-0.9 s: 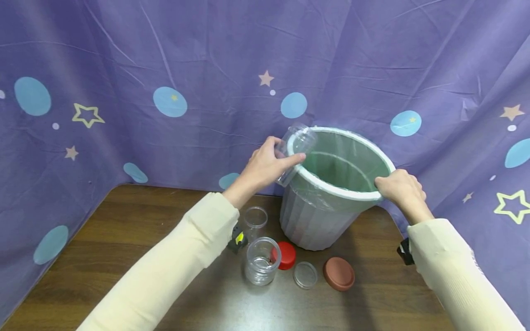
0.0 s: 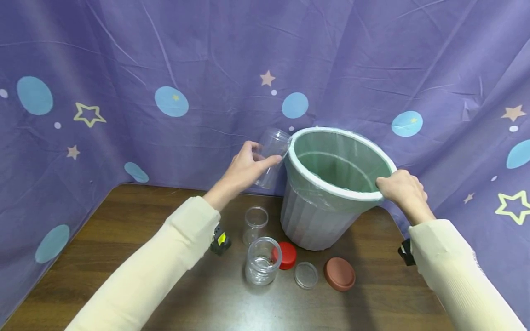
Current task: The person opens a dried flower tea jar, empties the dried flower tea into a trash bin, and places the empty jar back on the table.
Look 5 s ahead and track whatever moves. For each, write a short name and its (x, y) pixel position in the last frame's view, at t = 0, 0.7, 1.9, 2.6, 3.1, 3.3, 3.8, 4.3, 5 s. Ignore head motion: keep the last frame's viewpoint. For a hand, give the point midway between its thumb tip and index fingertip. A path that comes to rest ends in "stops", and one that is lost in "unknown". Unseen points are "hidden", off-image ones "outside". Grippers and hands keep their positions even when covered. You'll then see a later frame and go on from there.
clear plastic jar: (272, 158) (257, 162) (228, 182) (223, 199) (221, 214) (221, 216) (221, 223) (221, 229) (220, 233)
left hand: (264, 151) (252, 151) (222, 173) (218, 189) (215, 204) (216, 207) (216, 215) (216, 221) (215, 227)

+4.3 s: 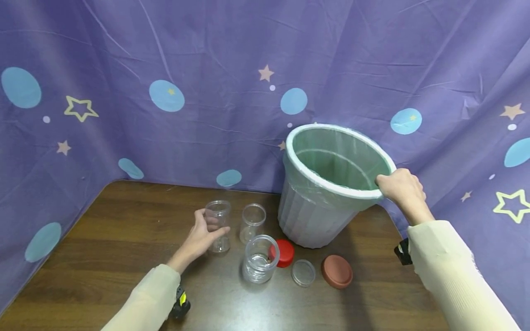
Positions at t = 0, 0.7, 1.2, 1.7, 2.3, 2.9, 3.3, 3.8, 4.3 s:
clear plastic jar: (218, 227) (217, 232) (221, 236) (220, 239) stops
left hand: (212, 219) (212, 225) (218, 233) (218, 238) (218, 239) (218, 242) (219, 241) (218, 241) (207, 222)

